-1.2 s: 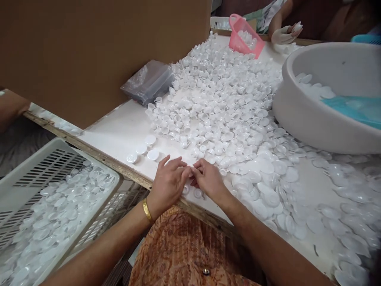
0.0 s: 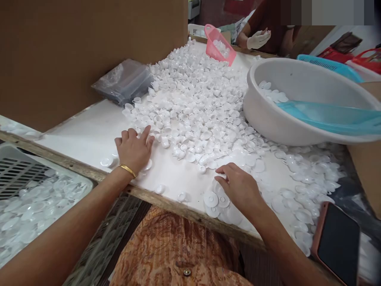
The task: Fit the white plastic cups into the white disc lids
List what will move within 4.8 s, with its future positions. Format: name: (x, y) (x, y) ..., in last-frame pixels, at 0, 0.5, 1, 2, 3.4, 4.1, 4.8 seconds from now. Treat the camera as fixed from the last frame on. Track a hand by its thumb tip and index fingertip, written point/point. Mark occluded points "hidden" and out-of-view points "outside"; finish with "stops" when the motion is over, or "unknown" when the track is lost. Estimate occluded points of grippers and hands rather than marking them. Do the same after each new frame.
white disc lid: (147, 164) (141, 164) (143, 151) (140, 148) stops
white disc lid: hidden hidden (209, 175) (167, 172) (171, 175) hidden hidden
small white plastic cup: hidden (136, 176) (171, 174) (165, 176) (169, 177) hidden hidden
left hand: (153, 137)/(150, 127) (138, 170)/(135, 175) (155, 162)/(156, 161) (166, 173)/(167, 170) (174, 168)/(162, 180) (169, 147)/(167, 144) (176, 145)/(177, 129)
right hand: (218, 175)/(216, 174) (220, 180)/(219, 180) (209, 173)/(211, 176) (175, 183)/(165, 178) (177, 186)/(170, 176) (174, 186)/(167, 176) (216, 174)/(213, 171)

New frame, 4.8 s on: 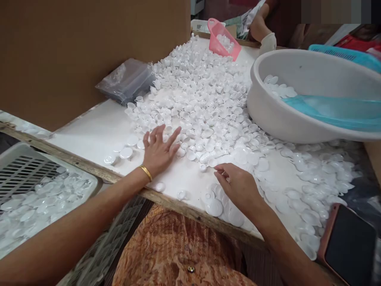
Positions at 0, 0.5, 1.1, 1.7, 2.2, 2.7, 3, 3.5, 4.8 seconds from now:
white disc lid: hidden hidden (185, 177) (172, 168) (171, 174) (170, 172) (171, 173) hidden (136, 158)
small white plastic cup: (160, 187) (160, 187) (155, 184) (166, 172) hidden hidden hidden hidden hidden
left hand: (177, 143)/(177, 128) (149, 132)/(151, 129) (163, 189)/(163, 181) (169, 165)/(167, 167) (168, 170)/(165, 170) (167, 171)/(166, 171) (167, 167)/(164, 164) (187, 151)/(189, 136) (177, 177)/(176, 172)
right hand: (216, 173)/(213, 170) (211, 193)/(209, 190) (181, 182)/(180, 180) (176, 174)/(171, 168) (177, 183)/(167, 176) (175, 186)/(166, 175) (174, 188)/(165, 176) (189, 173)/(185, 173) (222, 190)/(217, 189)

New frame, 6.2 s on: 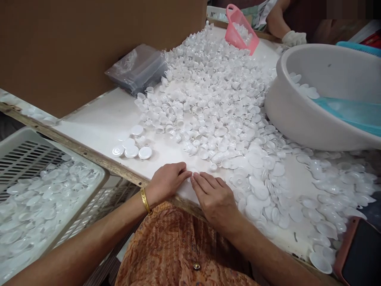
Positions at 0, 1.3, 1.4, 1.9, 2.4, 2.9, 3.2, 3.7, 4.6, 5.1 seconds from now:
white disc lid: (192, 176) (191, 179) (190, 178) (189, 179) (188, 175) (195, 179) hidden hidden (149, 162) (149, 162)
small white plastic cup: hidden hidden hidden hidden hidden hidden hidden hidden (208, 164) (199, 169)
left hand: (192, 171)/(182, 179) (194, 171)/(181, 180) (193, 170)/(180, 179) (192, 176)/(181, 183) (192, 155)/(189, 160) (205, 152)/(214, 137) (205, 157)/(216, 142) (212, 161)/(227, 152) (204, 165)/(206, 160) (202, 170)/(201, 170)
right hand: (200, 190)/(190, 178) (197, 183)/(193, 172) (197, 182)/(192, 174) (195, 185)/(191, 171) (196, 185)/(192, 181) (200, 186)/(200, 175) (196, 188)/(200, 175) (201, 183)/(203, 171) (225, 197)/(227, 194) (223, 177)/(225, 182)

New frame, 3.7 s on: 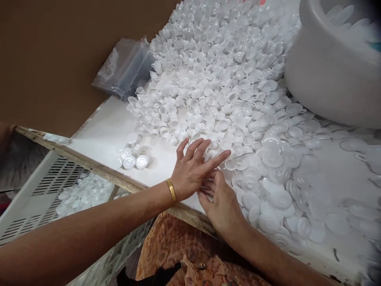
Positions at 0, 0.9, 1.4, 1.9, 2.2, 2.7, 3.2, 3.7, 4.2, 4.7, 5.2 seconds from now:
white disc lid: hidden hidden (216, 190) (199, 178) (198, 177) (197, 180) (195, 183) (193, 186) hidden hidden hidden
small white plastic cup: hidden (207, 170) (195, 178) (197, 182) hidden hidden hidden hidden hidden hidden hidden
left hand: (211, 164)/(228, 153) (202, 171)/(205, 164) (196, 180)/(198, 178) (199, 176)/(196, 174) (196, 175)/(195, 175) (207, 152)/(215, 142) (209, 154)/(219, 148) (196, 152)/(201, 136) (198, 151)/(202, 133) (217, 165)/(229, 148) (211, 160)/(214, 136)
right hand: (201, 191)/(202, 178) (231, 205)/(233, 202) (222, 188)/(226, 193) (207, 187)/(199, 181) (206, 188)/(198, 180) (207, 192)/(198, 181) (215, 197)/(200, 184) (209, 192)/(203, 182) (205, 191)/(201, 183) (207, 191)/(203, 189) (210, 192)/(205, 182)

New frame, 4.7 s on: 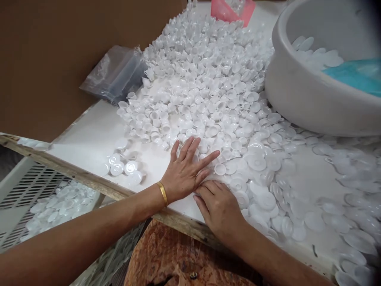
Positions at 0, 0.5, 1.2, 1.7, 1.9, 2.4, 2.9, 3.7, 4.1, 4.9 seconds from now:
white disc lid: (117, 168) (117, 168) (117, 168) (117, 168) (117, 168) (117, 168) (117, 168) (117, 168) (121, 176) (79, 162)
white disc lid: (131, 168) (131, 168) (131, 168) (131, 168) (131, 168) (131, 168) (131, 168) (131, 168) (131, 168) (89, 160)
white disc lid: (135, 178) (135, 178) (135, 178) (135, 178) (135, 178) (135, 178) (135, 178) (135, 178) (132, 178) (84, 177)
white disc lid: hidden hidden (169, 198) (170, 197) (171, 194) (166, 202) (165, 200) (164, 196) (142, 183) (95, 172)
left hand: (208, 170)/(218, 153) (201, 165)/(204, 142) (134, 152)/(145, 130) (144, 152)/(157, 137) (147, 153)/(158, 139) (138, 159)/(152, 137) (143, 157)/(154, 131) (113, 148)/(116, 137) (123, 159)/(114, 138) (74, 159)/(79, 148)
right hand: (198, 196)/(195, 195) (201, 197)/(197, 187) (173, 206)/(175, 195) (170, 206)/(176, 190) (175, 203)/(172, 189) (168, 205)/(167, 207) (173, 203)/(166, 211) (163, 197)/(166, 189) (136, 192)/(137, 158) (77, 187)/(81, 148)

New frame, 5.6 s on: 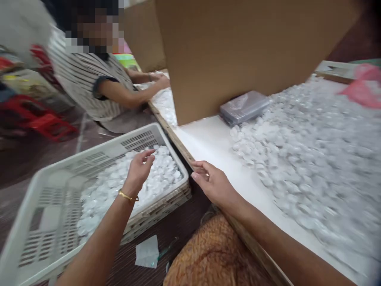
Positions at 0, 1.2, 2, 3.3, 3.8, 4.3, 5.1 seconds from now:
small white plastic cup: hidden (287, 218) (266, 212) stops
small white plastic cup: hidden hidden hidden (291, 211) (299, 232) (299, 221) (299, 221)
left hand: (153, 156)/(153, 151) (294, 232)/(295, 228) (256, 183)/(258, 180) (277, 198)/(277, 192) (283, 190)/(279, 192) (283, 192)/(277, 184) (272, 208)/(265, 195)
right hand: (192, 175)/(189, 165) (326, 234)/(323, 225) (327, 245)/(303, 229) (287, 218)/(293, 214) (298, 226)/(308, 247) (326, 218)/(317, 215) (321, 217)/(310, 222)

